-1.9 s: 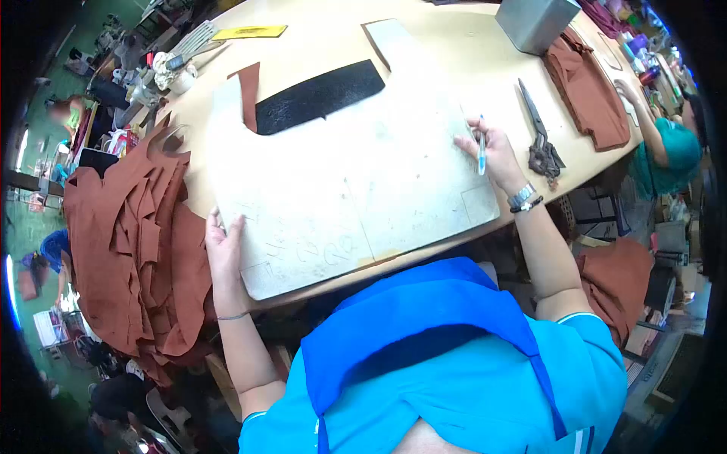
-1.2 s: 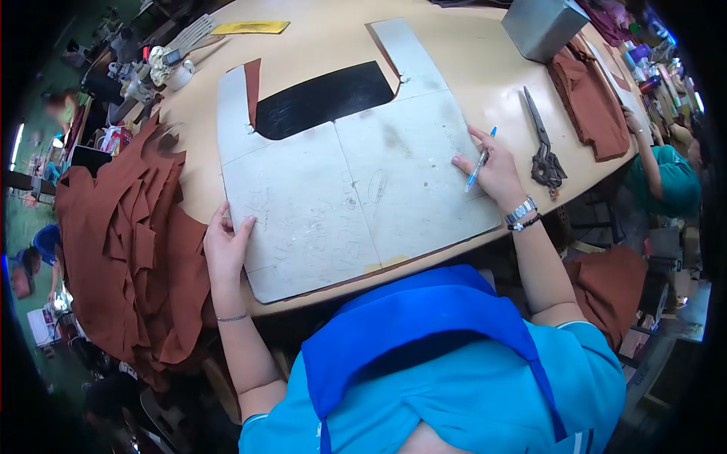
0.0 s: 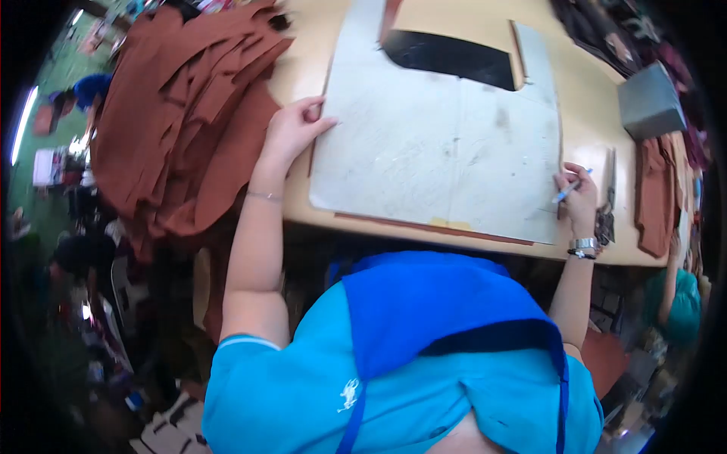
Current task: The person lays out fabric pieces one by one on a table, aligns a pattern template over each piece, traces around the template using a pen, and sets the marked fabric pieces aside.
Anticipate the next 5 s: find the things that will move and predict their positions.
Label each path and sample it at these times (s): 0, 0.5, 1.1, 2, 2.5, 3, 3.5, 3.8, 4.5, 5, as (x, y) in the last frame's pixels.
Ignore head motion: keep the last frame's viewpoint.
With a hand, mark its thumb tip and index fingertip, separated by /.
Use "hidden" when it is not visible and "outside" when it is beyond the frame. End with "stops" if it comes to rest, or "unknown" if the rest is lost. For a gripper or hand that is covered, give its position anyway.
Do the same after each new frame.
white cardboard pattern template: (449, 142) (443, 144) (444, 154) (441, 151) (432, 153) (448, 150) (448, 151) (446, 143) (502, 114) (596, 100)
blue ballpoint pen: (570, 187) (568, 139) (495, 88) (416, 38) (444, 41) (561, 96) (561, 95) (568, 180) (631, 206) (608, 231)
rust-brown fabric piece: (391, 16) (391, 16) (391, 16) (391, 16) (391, 16) (391, 16) (391, 16) (391, 16) (419, 203) (440, 151)
left hand: (330, 125)/(317, 104) (443, 95)/(445, 74) (442, 99)/(445, 75) (421, 103)/(394, 59) (420, 102)/(400, 66) (422, 102)/(403, 72) (421, 102)/(403, 71) (401, 109)/(383, 70) (367, 127)/(328, 93) (344, 123)/(324, 113)
right hand: (554, 175)/(560, 163) (559, 114)/(545, 109) (471, 84)/(473, 85) (388, 45)/(392, 47) (414, 40)/(415, 40) (538, 86)/(538, 89) (542, 84)/(541, 86) (558, 159)/(565, 154) (621, 162)/(619, 152) (607, 217)/(615, 214)

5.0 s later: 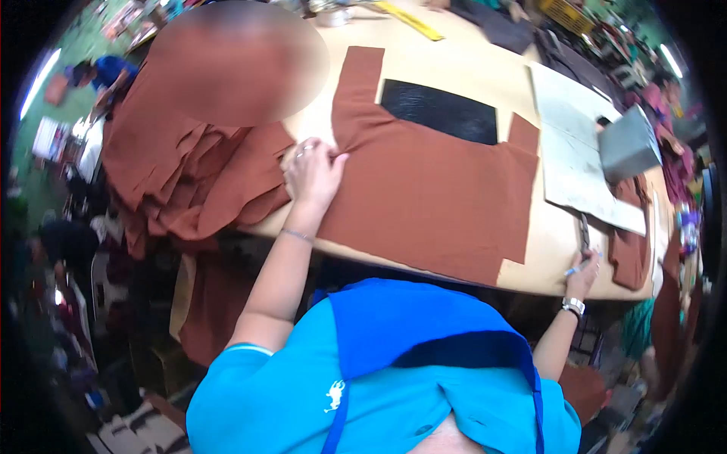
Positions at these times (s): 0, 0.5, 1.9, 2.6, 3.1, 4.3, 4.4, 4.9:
blue ballpoint pen: (580, 267) (516, 193) (500, 193) (499, 192) (462, 210) (582, 62) (614, 51) (545, 200)
rust-brown fabric piece: (426, 193) (202, 255) (219, 308) (228, 301) stops
rust-brown fabric piece: hidden hidden (159, 128) (172, 80) (335, 137) (469, 67) (507, 5) (456, 126)
left hand: (346, 159)/(329, 148) (99, 251)/(106, 236) (174, 326)/(162, 336) (157, 108)/(157, 108) (431, 223)/(436, 210) outside outside (379, 157)/(389, 149)
right hand: (579, 254)/(587, 251) (502, 179)/(507, 166) (487, 183)/(491, 168) (489, 183)/(495, 171) (451, 212)/(447, 199) (589, 56)/(581, 46) (636, 36)/(625, 31) (545, 195)/(542, 184)

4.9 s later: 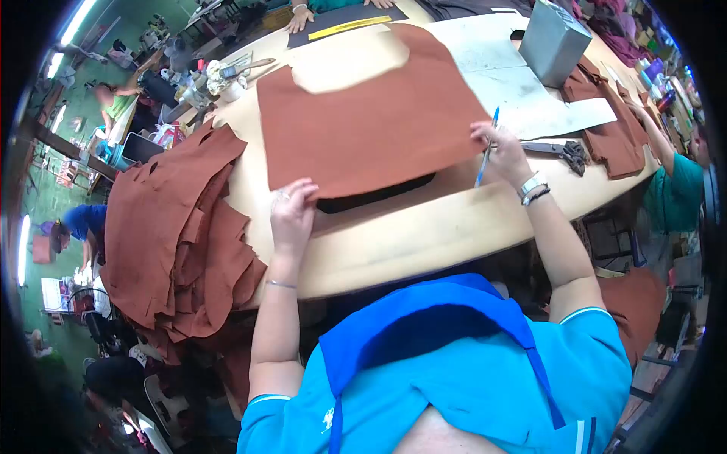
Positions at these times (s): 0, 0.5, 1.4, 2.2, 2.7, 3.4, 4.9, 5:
white cardboard pattern template: (505, 79) (505, 79) (494, 77) (439, 170) (390, 187) (387, 178) stops
blue ballpoint pen: (487, 148) (543, 160) hidden (574, 10) (487, 125) (478, 119) stops
rust-brown fabric piece: (369, 131) (386, 189) (385, 183) (389, 250) stops
left hand: (311, 200)/(313, 189) (329, 264)/(331, 256) (337, 261)/(329, 255) (288, 138)/(308, 125) (293, 187)/(274, 176) (294, 176)/(272, 166) (301, 183)/(275, 171) (301, 184)/(274, 171)
right hand: (486, 143)/(476, 135) (523, 157)/(531, 146) (553, 88)/(559, 86) outside (461, 124)/(471, 107) stops

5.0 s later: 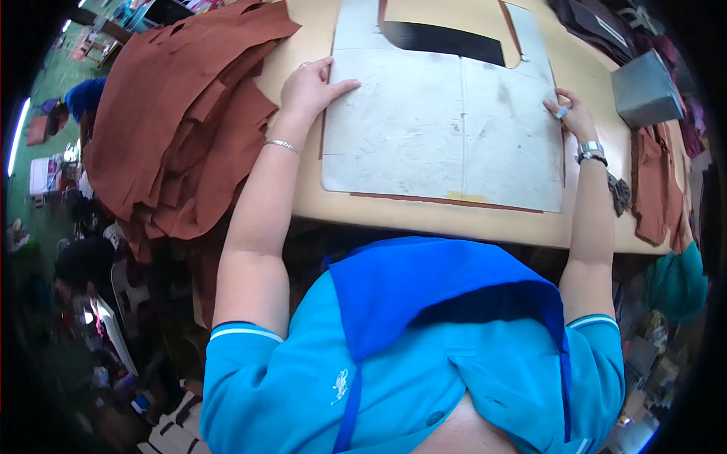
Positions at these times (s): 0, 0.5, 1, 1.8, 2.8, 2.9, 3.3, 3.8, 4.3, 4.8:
white cardboard pattern template: (454, 119) (447, 112) (454, 118) (464, 113) (448, 106) (447, 106) (439, 110) (464, 106) stops
blue ballpoint pen: (563, 111) (604, 180) (616, 168) (503, 58) (432, 24) (419, 23) (411, 26) (560, 69) (555, 68) (606, 179)
large metal scissors: (618, 192) (612, 175) (598, 165) (612, 178) stops
left hand: (357, 88)/(327, 64) (350, 85)/(324, 62) (350, 76)/(322, 57) (451, 87)/(450, 55) (427, 94)/(400, 52) stops
right hand: (543, 102)/(555, 93) (598, 180)/(601, 160) (605, 155)/(613, 145) (480, 56)/(480, 56) (407, 29)/(408, 30) (393, 28)/(396, 30) (389, 32)/(390, 32) (538, 58)/(538, 61) (533, 61)/(535, 65) (600, 178)/(605, 167)

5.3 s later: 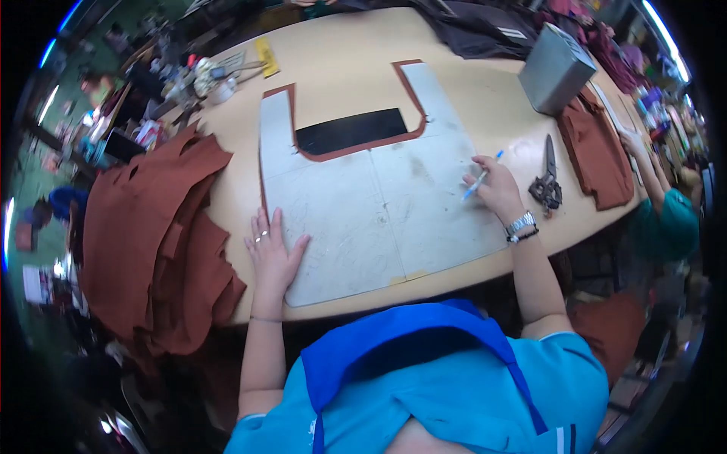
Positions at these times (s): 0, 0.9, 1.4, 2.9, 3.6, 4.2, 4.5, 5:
white cardboard pattern template: (384, 207) (450, 145) (532, 74) (505, 124) stops
blue ballpoint pen: (482, 176) (557, 164) hidden (433, 185) (429, 191) (429, 192) (430, 188) (443, 183)
rust-brown fabric piece: (358, 149) (341, 215) (392, 191) (178, 408) (248, 388) stops
rust-brown fabric piece: (131, 238) (131, 238) (131, 238) (131, 238) (131, 238) (128, 214) (159, 222) (268, 205)
left hand: (307, 239)/(275, 210) (288, 211)/(282, 212) (304, 205)/(291, 199) outside/(173, 452) (144, 303)/(128, 294) (141, 239)/(142, 240) (190, 161)/(195, 159) (318, 274)/(312, 256)
right hand: (468, 179)/(477, 159) (551, 150)/(552, 134) (600, 138)/(600, 145) (417, 184)/(416, 175) (416, 187)/(412, 164) (416, 187)/(418, 174) (416, 187)/(417, 166) (423, 172)/(426, 160)

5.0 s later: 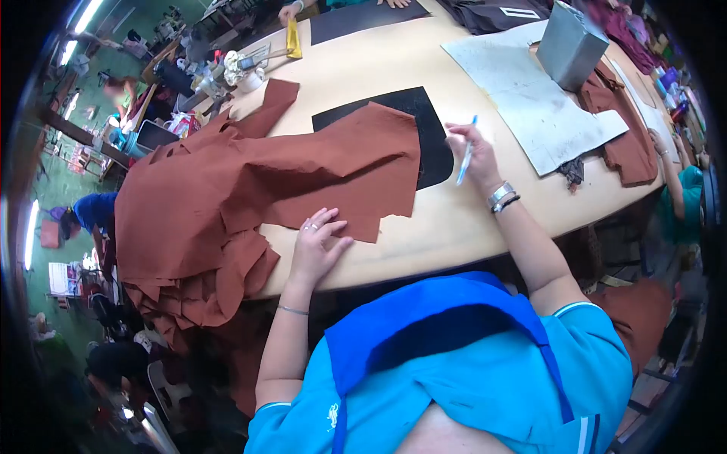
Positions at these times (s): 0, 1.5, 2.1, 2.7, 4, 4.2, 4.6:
white cardboard pattern template: (528, 102) (528, 102) (528, 102) (526, 83) (400, 169) stops
blue ballpoint pen: (467, 151) (521, 12) (535, 190) hidden (511, 152) stops
rust-brown fabric piece: (301, 182) (330, 4) (400, 174) (392, 175) (386, 252) stops
left hand: (349, 241)/(343, 224) (234, 47)/(236, 36) (326, 248)/(339, 235) (339, 260)/(336, 252) (308, 210)/(293, 197) (307, 212)/(293, 200) (310, 217)/(293, 207)
right hand: (447, 141)/(449, 130) outside (518, 185)/(527, 174) (579, 112)/(583, 114) (492, 151)/(498, 136) stops

